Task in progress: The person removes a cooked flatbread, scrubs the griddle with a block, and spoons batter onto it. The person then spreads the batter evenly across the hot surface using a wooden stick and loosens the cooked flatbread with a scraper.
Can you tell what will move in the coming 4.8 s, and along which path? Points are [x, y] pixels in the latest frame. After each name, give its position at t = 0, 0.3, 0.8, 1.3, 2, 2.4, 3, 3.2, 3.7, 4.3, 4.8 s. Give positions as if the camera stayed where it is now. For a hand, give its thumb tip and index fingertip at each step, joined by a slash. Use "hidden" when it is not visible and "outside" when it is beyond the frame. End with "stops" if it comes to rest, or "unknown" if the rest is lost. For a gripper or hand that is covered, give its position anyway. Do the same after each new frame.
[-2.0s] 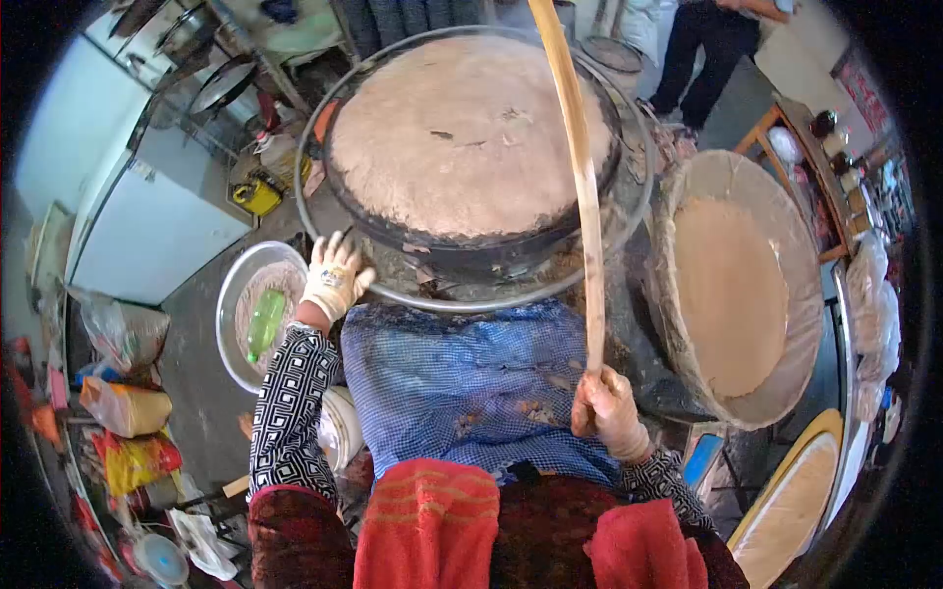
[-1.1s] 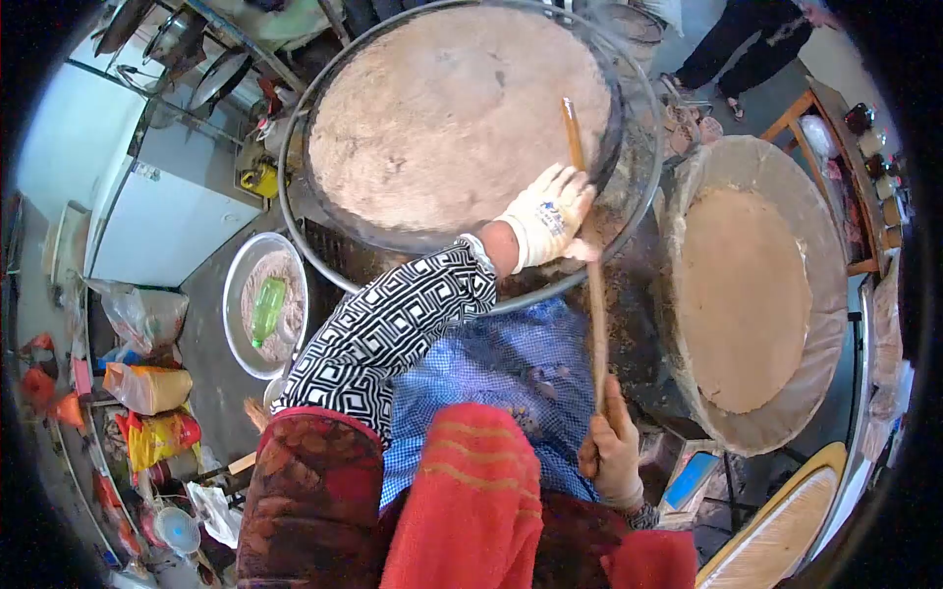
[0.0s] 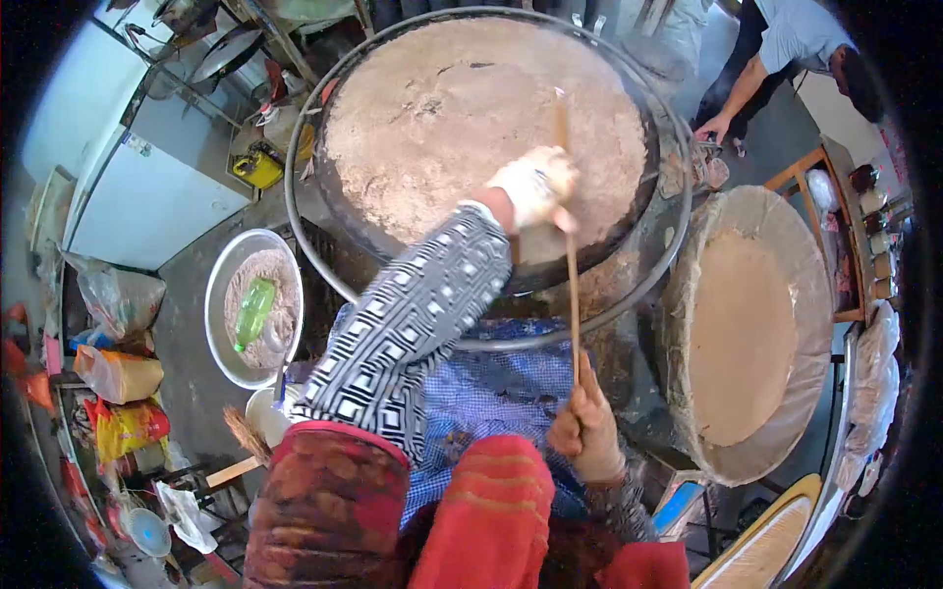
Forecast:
long flat wooden stick: [570, 250] [432, 248] [389, 252] [547, 291] [495, 252] [424, 250] [415, 281] [572, 303] [536, 238] [565, 309] [395, 311]
left hand: [564, 233]/[567, 176] [416, 215]/[400, 161] [390, 326]/[376, 306] [557, 348]/[556, 288] [484, 244]/[475, 178] [366, 289]/[345, 243] [482, 373]/[470, 338] [580, 329]/[589, 265] [524, 224]/[516, 164] [556, 339]/[558, 260] [392, 293]/[367, 243]
right hand: [580, 391]/[576, 357] [482, 358]/[479, 320] [463, 363]/[464, 318] [570, 445]/[582, 402] [539, 373]/[530, 335] [477, 374]/[477, 332] [497, 405]/[494, 362] [574, 454]/[585, 413] [576, 354]/[563, 320] [566, 464]/[577, 429] [476, 419]/[467, 380]

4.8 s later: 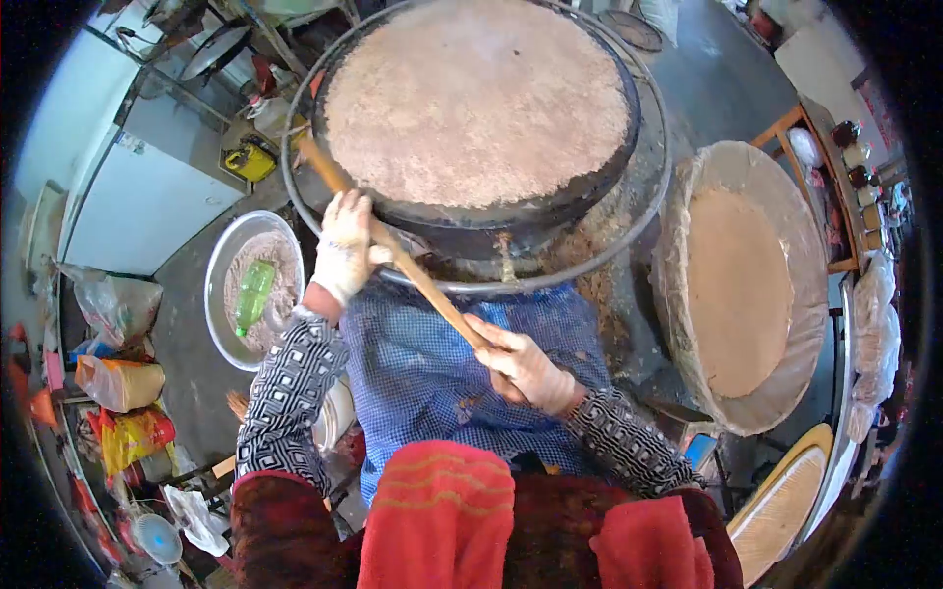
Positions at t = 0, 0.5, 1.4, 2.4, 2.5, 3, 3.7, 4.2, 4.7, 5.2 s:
long flat wooden stick: [398, 256] [397, 203] [573, 203] [400, 229] [473, 222] [540, 206] [389, 217] [384, 222] [564, 262] [435, 268]
round black griddle with metal ring: [477, 118] [474, 118] [501, 112] [476, 119] stops
large thin flatbread: [476, 102] [475, 101] [498, 98] [475, 104] stops
left hand: [393, 244]/[368, 197] [405, 285]/[389, 266] [552, 180]/[560, 143] [430, 292]/[423, 269] [486, 288]/[479, 246] [526, 184]/[531, 134] [370, 217]/[346, 181] [462, 299]/[449, 282] [560, 296]/[559, 227] [429, 270]/[408, 212]
right hand: [485, 356]/[473, 322] [465, 330]/[463, 291] [609, 323]/[591, 297] [492, 344]/[486, 302] [549, 374]/[550, 333] [575, 336]/[561, 304] [485, 323]/[478, 286] [465, 319]/[458, 283] [589, 426]/[593, 388] [515, 375]/[507, 337]

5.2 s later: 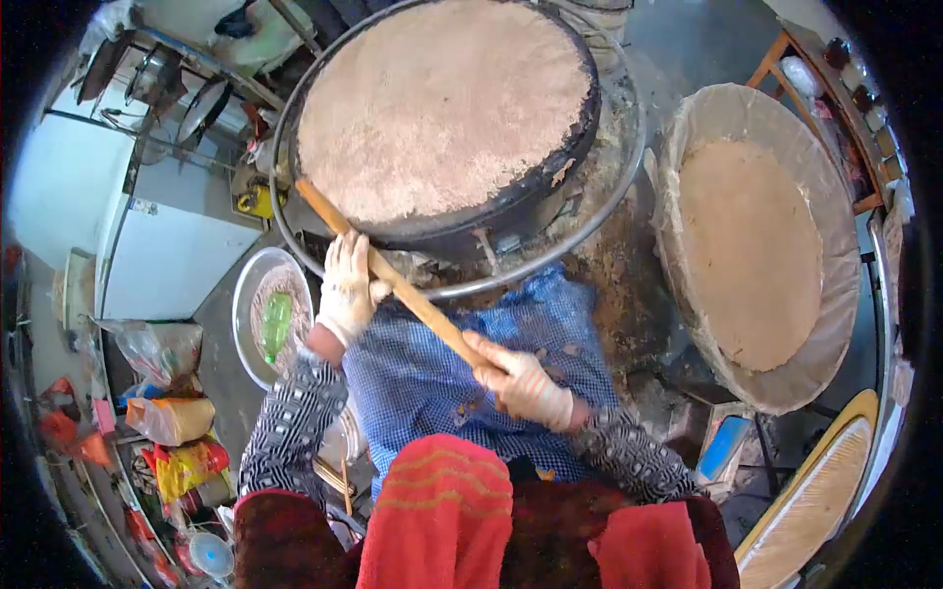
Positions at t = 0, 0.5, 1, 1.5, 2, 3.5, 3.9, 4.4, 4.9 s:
long flat wooden stick: [395, 281] [524, 179] [371, 242] [360, 231] [543, 231] [461, 202] [550, 213] [476, 187] [526, 140]
round black griddle with metal ring: [446, 122] [446, 122] [446, 122] [429, 127] [429, 119] [424, 130] [440, 120] stops
large thin flatbread: [443, 109] [443, 109] [443, 109] [425, 112] [423, 106] [418, 114] [433, 107] stops
left hand: [398, 283]/[368, 233] [513, 156]/[508, 125] [364, 232]/[340, 194] [405, 303]/[389, 287] [530, 242]/[519, 176] [446, 308]/[426, 284] [536, 192]/[526, 146] [471, 189]/[456, 126] [513, 130]/[501, 96]
right hand: [483, 376]/[475, 338] [562, 282]/[552, 256] [431, 316]/[425, 281] [430, 328]/[428, 293] [576, 406]/[587, 363] [540, 321]/[540, 283] [579, 348]/[584, 309] [530, 324]/[537, 278] [591, 240]/[577, 218]

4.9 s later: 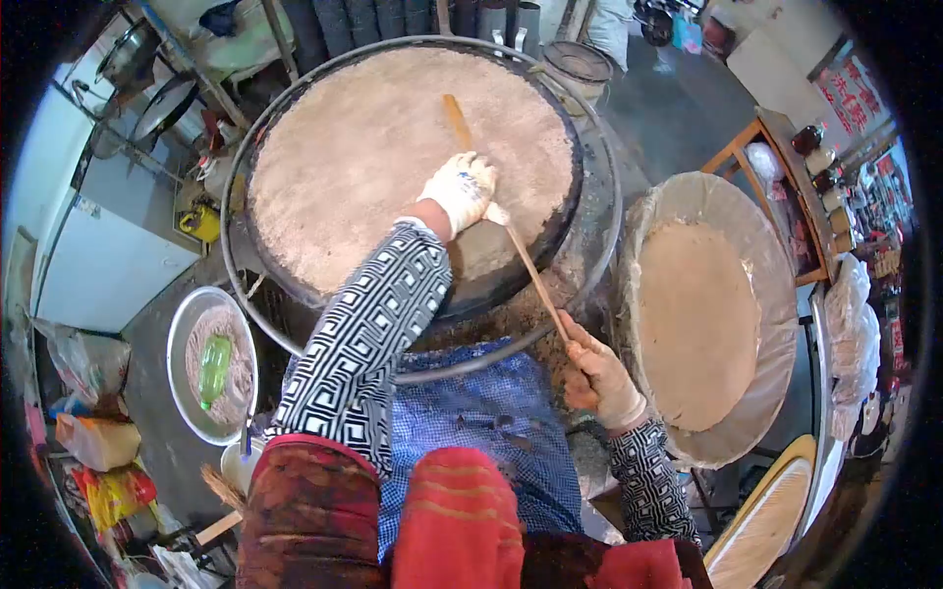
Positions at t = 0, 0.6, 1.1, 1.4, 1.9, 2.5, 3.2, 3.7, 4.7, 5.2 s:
long flat wooden stick: [513, 233] [370, 294] [318, 335] [463, 309] [470, 298] [343, 313] [498, 322] [465, 270] [566, 244] [310, 486]
left hand: [494, 213]/[487, 173] [325, 366]/[309, 337] [424, 386]/[414, 371] [489, 424]/[482, 377] [487, 294]/[472, 255] [327, 364]/[321, 336] [508, 366]/[509, 309] [453, 253]/[452, 205] [325, 367]/[307, 352] [446, 413]/[429, 421]
right hand: [572, 349]/[556, 321] [439, 424]/[432, 388] [413, 452]/[403, 418] [545, 494]/[546, 456] [531, 436]/[521, 405] [431, 422]/[423, 391] [549, 486]/[555, 449] [514, 401]/[500, 369] [604, 298]/[606, 267] [397, 515]/[379, 499]

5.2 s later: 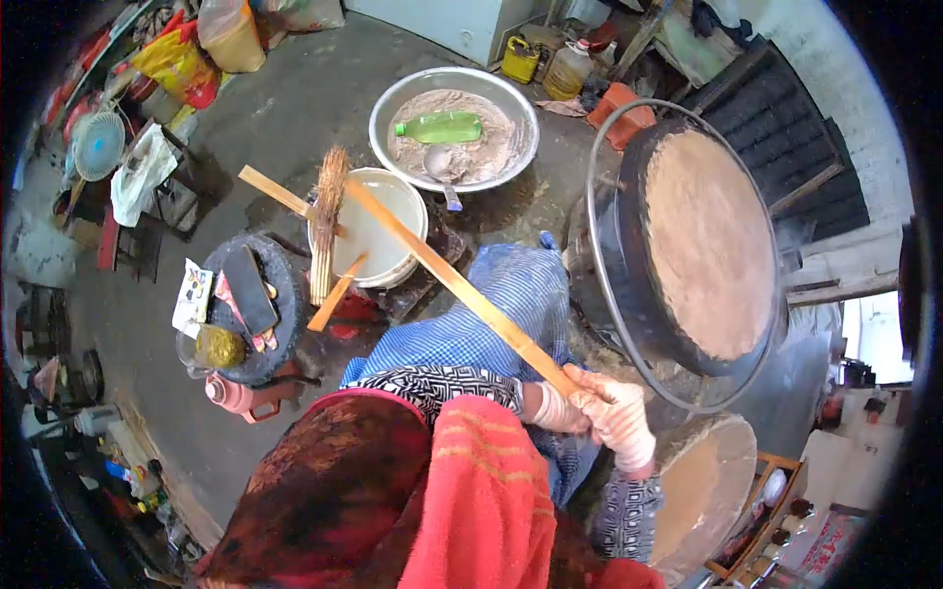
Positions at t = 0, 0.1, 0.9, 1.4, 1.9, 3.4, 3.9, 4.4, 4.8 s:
long flat wooden stick: [464, 290] [483, 307] hidden hidden hidden [335, 265] stops
blue scraper: [543, 572] [543, 572] [549, 570] [614, 517] [660, 324] [666, 305] [668, 310] [670, 311] [665, 297]
left hand: [591, 373]/[584, 364] [592, 348]/[582, 336] [583, 269]/[586, 254] [576, 276]/[580, 259] [555, 178]/[567, 157] [547, 315]/[561, 274] [551, 306]/[561, 268] [561, 258]/[571, 227] [589, 159]/[594, 132]
right hand: [578, 395]/[571, 371] [562, 384]/[549, 372] [551, 557]/[546, 584] [608, 528]/[607, 518] [674, 337]/[681, 326] [680, 329]/[686, 318] [686, 329]/[690, 325] [690, 322]/[693, 323] [685, 313]/[687, 306]

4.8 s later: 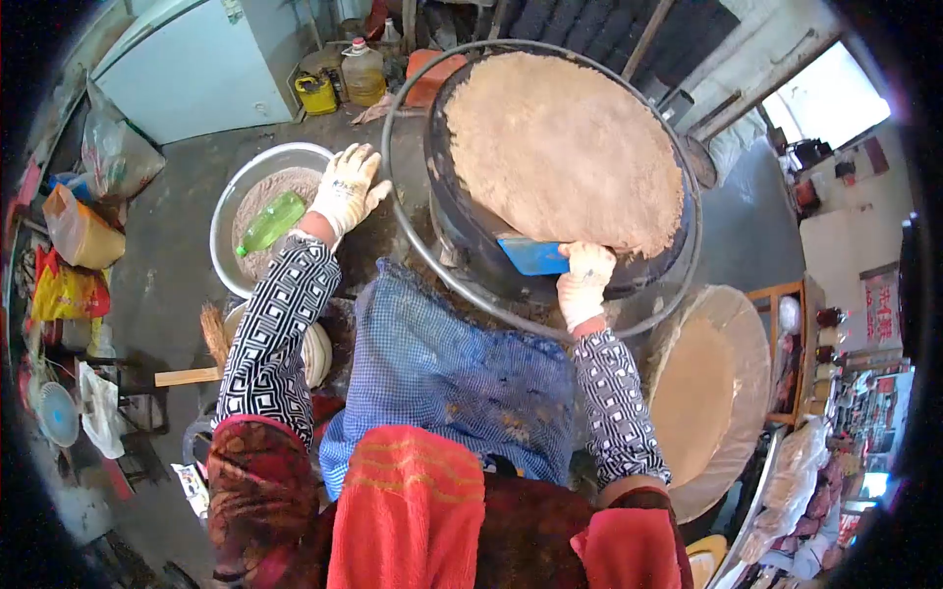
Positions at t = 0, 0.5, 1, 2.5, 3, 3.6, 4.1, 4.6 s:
round black griddle with metal ring: [557, 172] [554, 173] [590, 187] [544, 153] [548, 150] [560, 169] stops
large thin flatbread: [563, 153] [562, 155] [568, 155] [550, 138] [553, 129] [572, 143] [574, 149] [578, 150]
blue scraper: [536, 256] [528, 241] [494, 204] [479, 174] [481, 164] [485, 159] [479, 157] [475, 157]
left hand: [381, 181]/[372, 152] [422, 272]/[416, 243] [508, 403]/[514, 382] [494, 286]/[480, 283] [391, 166]/[395, 146] [545, 406]/[540, 393] [515, 378]/[517, 362] [430, 253]/[432, 240]
right hand: [566, 259]/[564, 251] [557, 257]/[553, 240] [516, 223]/[521, 221] [505, 194]/[503, 181] [503, 186]/[506, 168] [511, 181]/[513, 168] [507, 180]/[504, 171] [502, 178]/[501, 170]

